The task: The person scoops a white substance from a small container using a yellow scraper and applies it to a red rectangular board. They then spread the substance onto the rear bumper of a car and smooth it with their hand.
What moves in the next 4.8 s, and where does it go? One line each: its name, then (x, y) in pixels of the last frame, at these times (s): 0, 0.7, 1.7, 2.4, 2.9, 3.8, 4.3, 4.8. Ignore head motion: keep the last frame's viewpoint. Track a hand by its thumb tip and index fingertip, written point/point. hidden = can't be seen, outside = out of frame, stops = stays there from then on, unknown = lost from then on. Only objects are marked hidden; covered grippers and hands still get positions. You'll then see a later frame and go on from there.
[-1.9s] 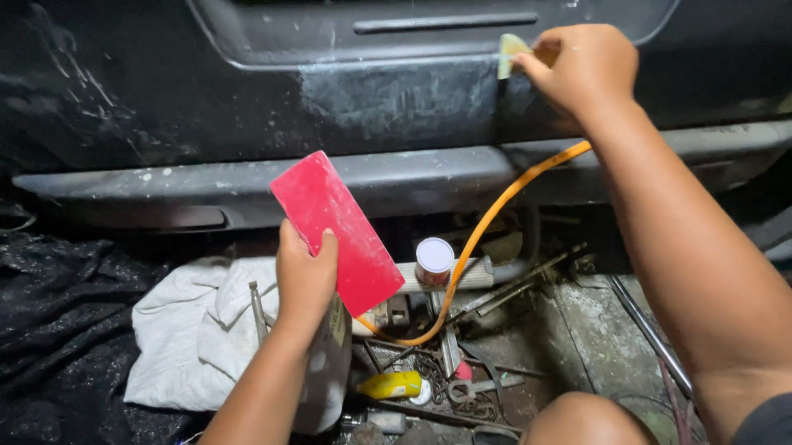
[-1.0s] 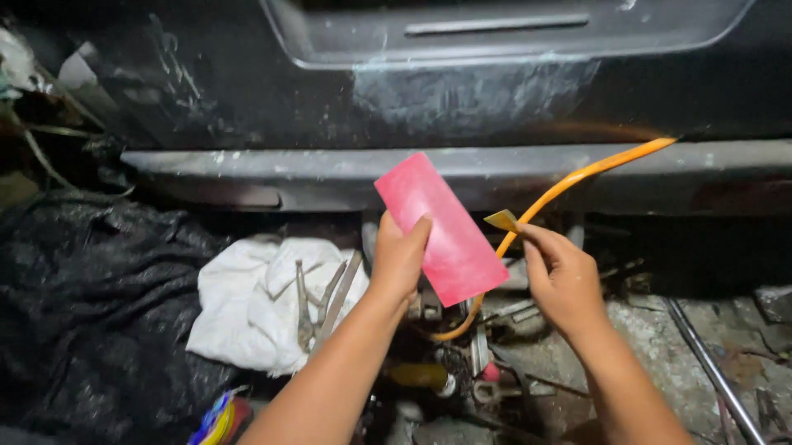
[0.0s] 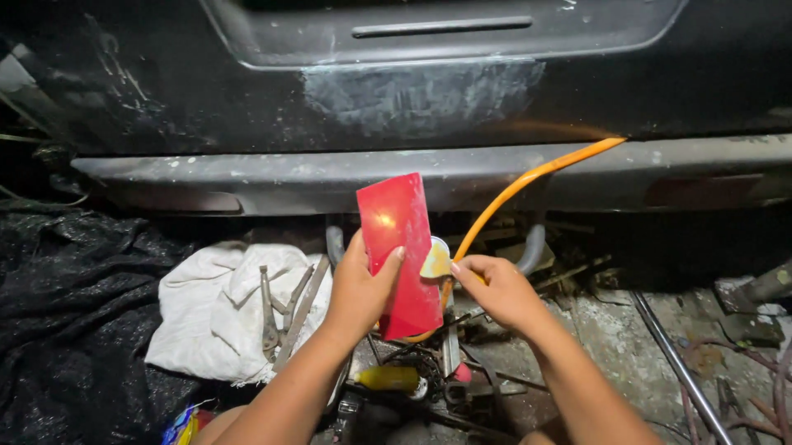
red rectangular board: (401, 256) (406, 307) (385, 294) (396, 309) (384, 351) (414, 365) (414, 361) (406, 369)
yellow plastic scraper: (450, 267) (489, 223) (416, 288) (421, 324) (386, 376) (384, 393) (377, 394) (369, 396)
left hand: (406, 249)/(388, 223) (411, 291)/(401, 276) (402, 280)/(385, 262) (409, 299)/(396, 270) (387, 352)/(400, 322) (392, 369)/(406, 346) (389, 376)/(407, 341) (381, 382)/(394, 363)
right hand: (455, 267)/(448, 275) (499, 236)/(486, 228) (415, 294)/(419, 278) (462, 128)/(509, 81) (358, 148)/(376, 94) (302, 171)/(282, 125) (478, 108)/(515, 63) (413, 110)/(456, 66)

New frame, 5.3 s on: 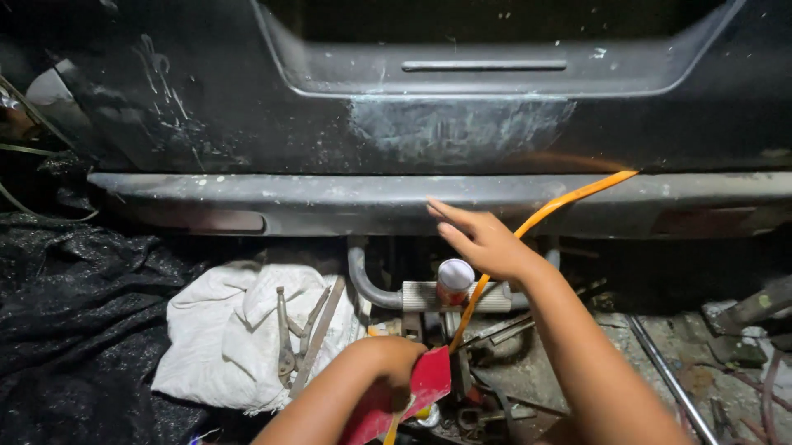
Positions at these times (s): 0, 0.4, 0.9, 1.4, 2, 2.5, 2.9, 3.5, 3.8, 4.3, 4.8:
red rectangular board: (402, 398) (400, 313) (407, 317) (409, 295) (439, 314) (439, 329) (429, 322) (416, 313) (425, 319) (445, 317) (451, 311)
yellow plastic scraper: (395, 423) (432, 324) (437, 320) (459, 283) (485, 289) (482, 295) (460, 318) (450, 306) (459, 304) (479, 306) (502, 291)
left hand: (395, 404)/(421, 366) (415, 304)/(396, 265) (422, 295)/(406, 282) (412, 276)/(404, 263) (433, 294)/(436, 276) (433, 302)/(440, 286) (437, 306)/(427, 279) (425, 302)/(408, 271) (428, 304)/(409, 281) (431, 296)/(420, 282) (439, 289)/(428, 275)
right hand: (443, 229)/(428, 200) (483, 311)/(477, 276) (451, 334)/(436, 343) (492, 290)/(472, 315) (510, 297)/(510, 322) (508, 305)/(517, 332) (491, 320)/(509, 347) (491, 304)/(475, 316) (467, 316)/(463, 341) (490, 296)/(470, 295) (541, 278)/(514, 275)

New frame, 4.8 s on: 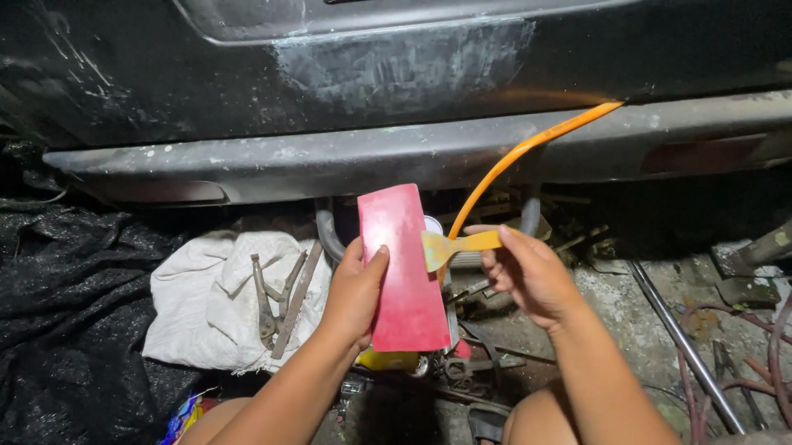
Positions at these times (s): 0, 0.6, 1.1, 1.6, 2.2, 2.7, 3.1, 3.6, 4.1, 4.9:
red rectangular board: (403, 268) (418, 280) (399, 277) (336, 276) (364, 317) (357, 290) (384, 269) (412, 283) (428, 302) (368, 301)
yellow plastic scraper: (460, 245) (492, 228) (440, 241) (430, 253) (424, 279) (455, 268) (467, 252) (457, 260) (483, 242) (448, 246)
left hand: (386, 247)/(381, 233) (410, 265)/(403, 235) (381, 255)/(382, 240) (321, 258)/(325, 242) (366, 294)/(370, 273) (352, 273)/(357, 257) (367, 269)/(363, 253) (409, 276)/(411, 256) (437, 279)/(441, 274) (377, 287)/(384, 300)
right hand: (500, 229)/(475, 228) (534, 225)/(511, 216) (456, 268)/(443, 245) (453, 264)/(435, 245) (438, 256)/(437, 272) (482, 252)/(475, 265) (499, 265)/(486, 258) (474, 286)/(464, 274) (492, 260)/(478, 261) (460, 285)/(446, 271)

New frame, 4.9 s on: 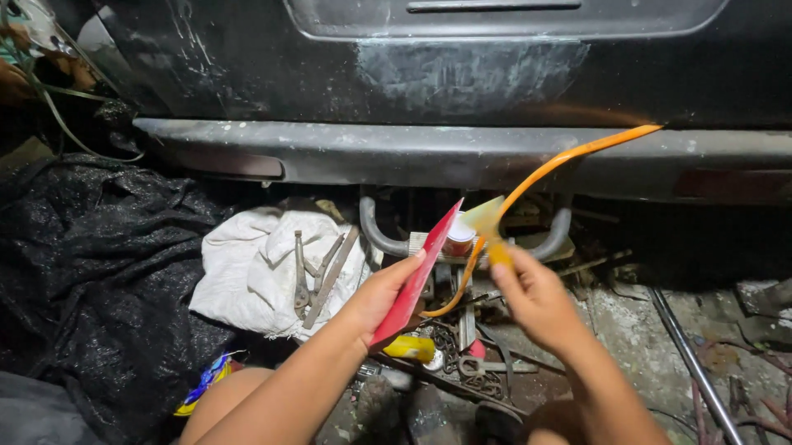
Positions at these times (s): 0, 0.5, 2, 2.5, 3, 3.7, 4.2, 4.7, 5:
red rectangular board: (415, 274) (416, 277) (379, 235) (377, 230) (387, 225) (395, 234) (411, 233) (395, 232) (398, 230)
yellow plastic scraper: (491, 235) (548, 238) (502, 356) (506, 356) (508, 357) (492, 195) (485, 190) (494, 175) (496, 180)
left hand: (425, 262)/(428, 276) (426, 257)/(419, 281) (386, 215)/(402, 225) (383, 207)/(378, 232) (393, 206)/(412, 219) (371, 205)/(448, 228) (388, 193)/(451, 215) (409, 186)/(453, 207) (395, 224)/(425, 245)
right hand: (499, 270)/(487, 258) (507, 264)/(501, 275) (505, 370)/(515, 345) (519, 371)/(513, 355) (519, 374)/(521, 366) (516, 202)/(522, 208) (508, 220)/(502, 213) (506, 198)/(507, 222) (513, 201)/(516, 222)

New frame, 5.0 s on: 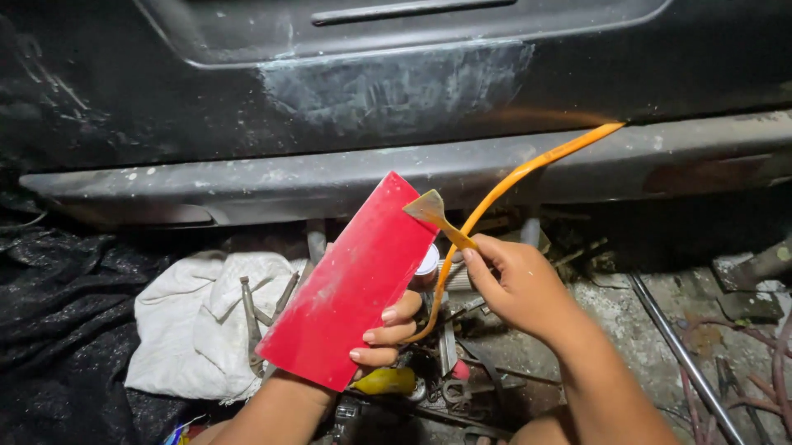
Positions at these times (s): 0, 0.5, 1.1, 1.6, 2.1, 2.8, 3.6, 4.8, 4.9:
red rectangular board: (349, 282) (378, 291) (362, 315) (346, 312) (336, 317) (344, 357) (369, 242) (382, 298) (401, 304)
yellow plastic scraper: (445, 227) (450, 237) (416, 307) (457, 302) (450, 273) (483, 233) (515, 220) (443, 296) (434, 297)
left hand: (346, 273)/(381, 295) (340, 296)/(363, 320) (361, 274)/(374, 308) (361, 295)/(371, 335) (358, 310)/(358, 345) (332, 321)/(369, 365) (338, 301)/(366, 276) (369, 319)/(360, 281) (378, 324)/(374, 286)
right hand: (468, 253)/(475, 275) (457, 270)/(468, 292) (440, 340)/(457, 356) (491, 330)/(495, 344) (472, 307)/(479, 327) (455, 298)/(474, 288) (466, 253)/(493, 264) (465, 325)/(449, 302) (448, 323)/(434, 298)

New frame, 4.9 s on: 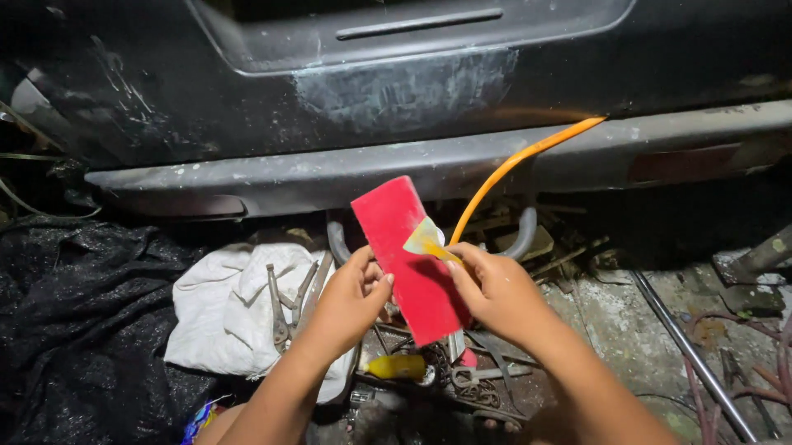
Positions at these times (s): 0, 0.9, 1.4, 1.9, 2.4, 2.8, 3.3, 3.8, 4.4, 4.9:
red rectangular board: (411, 260) (417, 266) (399, 266) (354, 219) (378, 231) (381, 250) (375, 248) (406, 275) (401, 300) (391, 313)
yellow plastic scraper: (439, 251) (426, 247) (407, 255) (415, 272) (449, 261) (444, 273) (449, 274) (455, 266) (461, 252) (440, 259)
left hand: (392, 278)/(387, 250) (400, 281)/(400, 249) (390, 277)/(383, 247) (337, 250)/(329, 221) (354, 252)/(359, 227) (397, 246)/(394, 247) (398, 254)/(394, 252) (432, 290)/(421, 288) (405, 278)/(406, 278) (399, 287)/(404, 285)
right hand: (451, 271)/(439, 253) (432, 262)/(430, 246) (413, 272)/(411, 259) (426, 286)/(417, 275) (456, 273)/(456, 287) (452, 284)/(450, 293) (450, 273)/(450, 297) (459, 267)/(446, 284) (468, 245)/(460, 263) (449, 262)/(438, 272)

